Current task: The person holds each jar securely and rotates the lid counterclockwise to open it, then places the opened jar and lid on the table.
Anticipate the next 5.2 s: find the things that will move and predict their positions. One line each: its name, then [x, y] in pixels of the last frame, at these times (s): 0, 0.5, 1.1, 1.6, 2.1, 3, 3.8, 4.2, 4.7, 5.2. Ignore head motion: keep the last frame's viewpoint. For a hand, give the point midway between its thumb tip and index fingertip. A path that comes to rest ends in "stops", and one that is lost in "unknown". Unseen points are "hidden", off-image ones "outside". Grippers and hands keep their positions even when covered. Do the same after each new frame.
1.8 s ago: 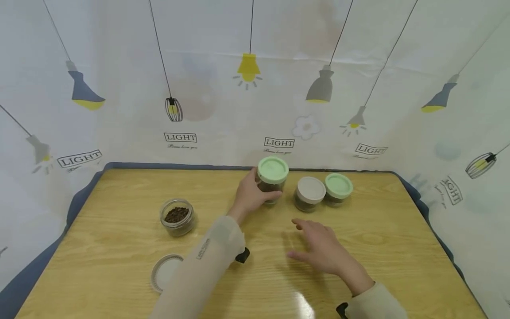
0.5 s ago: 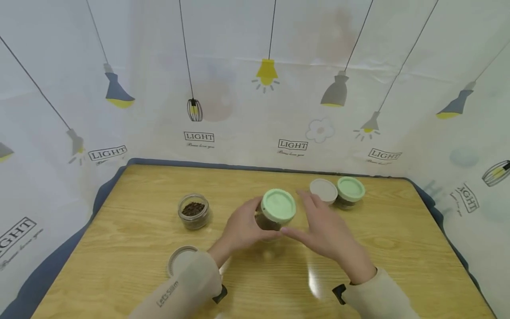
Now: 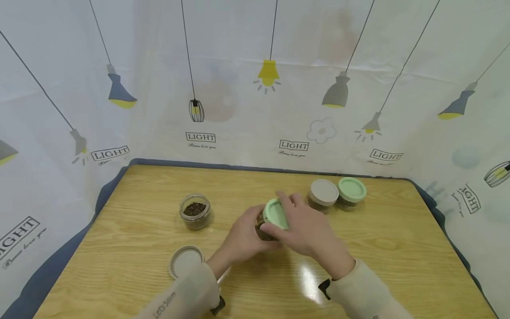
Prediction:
tall clear jar with dark contents: [264, 229] [265, 236] [266, 244] [266, 246] [264, 249] [265, 243] [266, 246] [265, 247] [262, 251] [265, 247]
mint green lid: [278, 214] [274, 218] [270, 223] [271, 226] [271, 232] [268, 225] [270, 225] [269, 229] [268, 234] [267, 228]
left hand: [277, 221] [280, 225] [275, 230] [275, 231] [276, 239] [272, 230] [271, 231] [272, 233] [274, 241] [272, 233]
right hand: [270, 205] [268, 210] [264, 216] [264, 220] [261, 228] [262, 210] [263, 218] [261, 225] [260, 233] [264, 214]

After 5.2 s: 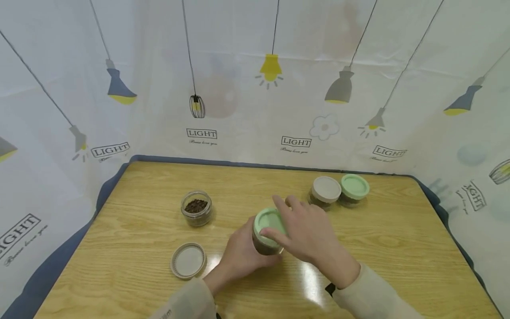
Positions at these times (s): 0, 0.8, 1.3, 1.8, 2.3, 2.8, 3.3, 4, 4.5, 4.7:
mint green lid: [269, 226] [270, 225] [269, 236] [270, 232] [271, 224] [269, 230] [268, 236] [269, 224] [268, 228] [267, 232]
left hand: [274, 231] [272, 230] [278, 244] [276, 236] [272, 230] [274, 233] [276, 241] [271, 229] [273, 232] [273, 238]
right hand: [266, 211] [261, 217] [259, 232] [257, 227] [262, 215] [259, 223] [256, 232] [262, 215] [260, 222] [256, 228]

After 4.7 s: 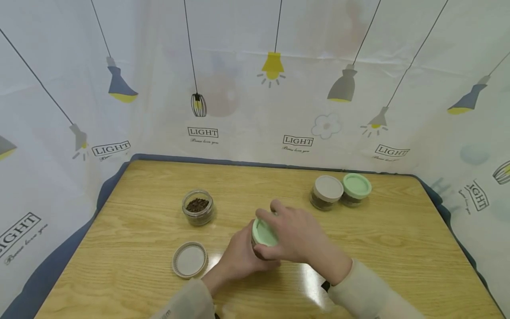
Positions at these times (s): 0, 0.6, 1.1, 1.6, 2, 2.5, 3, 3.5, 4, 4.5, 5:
tall clear jar with dark contents: [264, 248] [268, 247] [267, 248] [263, 250] [263, 251] [264, 250] [264, 250] [262, 245] [258, 234] [251, 218] [242, 206]
mint green lid: [269, 232] [271, 228] [272, 227] [270, 234] [271, 235] [270, 232] [271, 231] [272, 229] [277, 230] [279, 235] [279, 244]
left hand: [275, 237] [274, 234] [275, 233] [276, 240] [277, 241] [277, 243] [277, 242] [273, 237] [268, 230] [258, 218] [247, 206]
right hand: [258, 227] [262, 214] [264, 224] [262, 230] [262, 232] [261, 229] [262, 229] [263, 226] [267, 225] [269, 228] [269, 237]

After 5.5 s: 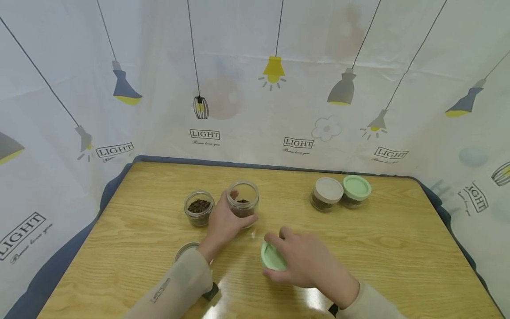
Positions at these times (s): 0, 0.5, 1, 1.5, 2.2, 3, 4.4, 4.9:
mint green lid: [276, 256] [273, 261] [271, 263] [270, 262] [268, 261] [253, 260] [238, 262] [242, 261]
left hand: [249, 200] [246, 200] [244, 200] [242, 202] [235, 205] [220, 208] [217, 208] [220, 212]
right hand: [266, 251] [263, 255] [262, 258] [259, 257] [259, 254] [248, 251] [241, 257] [255, 248]

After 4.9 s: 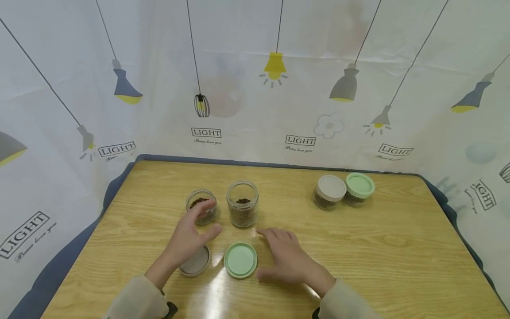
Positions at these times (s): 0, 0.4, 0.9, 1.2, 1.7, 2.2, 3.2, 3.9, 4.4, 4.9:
short clear jar with dark contents: [327, 201] [327, 201] [327, 201] [327, 201] [327, 201] [327, 201] [325, 200] [325, 200] [319, 206] [309, 216]
grey lid: [331, 187] [331, 187] [331, 187] [331, 187] [331, 187] [331, 187] [331, 187] [330, 188] [326, 195] [317, 206]
left hand: [221, 211] [230, 222] [250, 230] [265, 232] [286, 234] [304, 214] [324, 194] [326, 192] [322, 198] [313, 208]
right hand: [257, 246] [277, 236] [293, 230] [299, 229] [310, 226] [324, 223] [339, 224] [339, 223] [341, 219] [332, 220]

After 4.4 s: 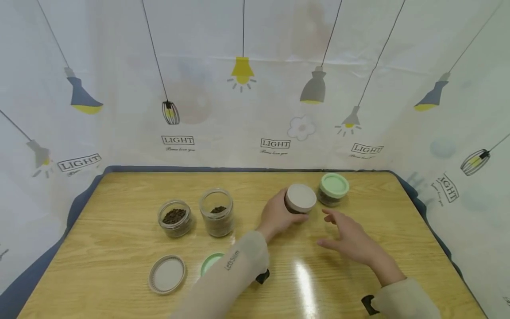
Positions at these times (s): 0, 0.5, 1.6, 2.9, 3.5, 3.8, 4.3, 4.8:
short clear jar with dark contents: [296, 208] [285, 220] [272, 237] [270, 244] [269, 244] [268, 246] stops
grey lid: [301, 198] [291, 209] [282, 230] [279, 234] [278, 234] [277, 235] stops
left hand: [299, 200] [289, 211] [281, 231] [279, 236] [279, 237] [279, 238] stops
right hand: [317, 220] [308, 222] [277, 223] [274, 229] [273, 228] [272, 228] [269, 234] [272, 219]

